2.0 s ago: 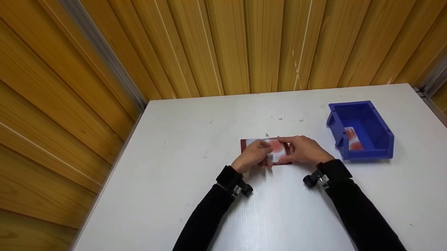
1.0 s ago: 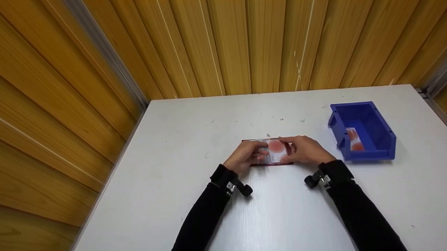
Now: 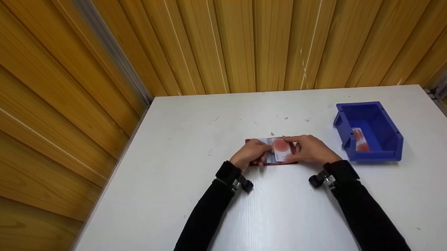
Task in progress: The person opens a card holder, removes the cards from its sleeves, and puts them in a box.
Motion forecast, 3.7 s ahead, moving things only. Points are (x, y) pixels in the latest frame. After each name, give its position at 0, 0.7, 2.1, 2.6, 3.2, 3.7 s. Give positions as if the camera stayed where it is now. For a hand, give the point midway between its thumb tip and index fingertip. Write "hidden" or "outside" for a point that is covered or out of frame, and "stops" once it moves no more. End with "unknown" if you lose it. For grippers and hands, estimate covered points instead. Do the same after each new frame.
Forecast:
white card with red circles: (282, 149) (282, 149) (262, 134) (271, 140) (281, 140) (321, 118)
left hand: (277, 154) (280, 155) (258, 140) (267, 146) (272, 147) (267, 155)
right hand: (286, 151) (287, 152) (286, 152) (281, 133) (286, 133) (331, 114)

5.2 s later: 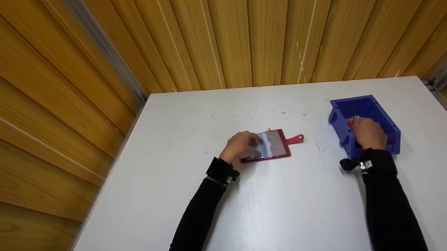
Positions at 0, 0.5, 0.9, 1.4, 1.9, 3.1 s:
right hand: (361, 124) (359, 130) (360, 131) (361, 132) (361, 131) (341, 112)

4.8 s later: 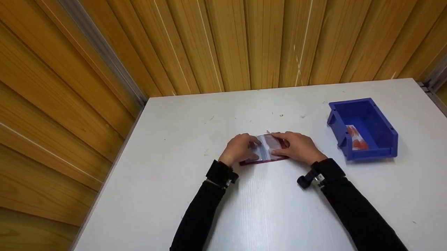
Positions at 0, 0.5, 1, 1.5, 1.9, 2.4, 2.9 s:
left hand: (263, 154) (263, 154) (263, 154) (263, 154) (265, 149) (263, 137) (258, 145)
right hand: (276, 146) (276, 144) (277, 148) (282, 148) (280, 150) (266, 149) (274, 147)

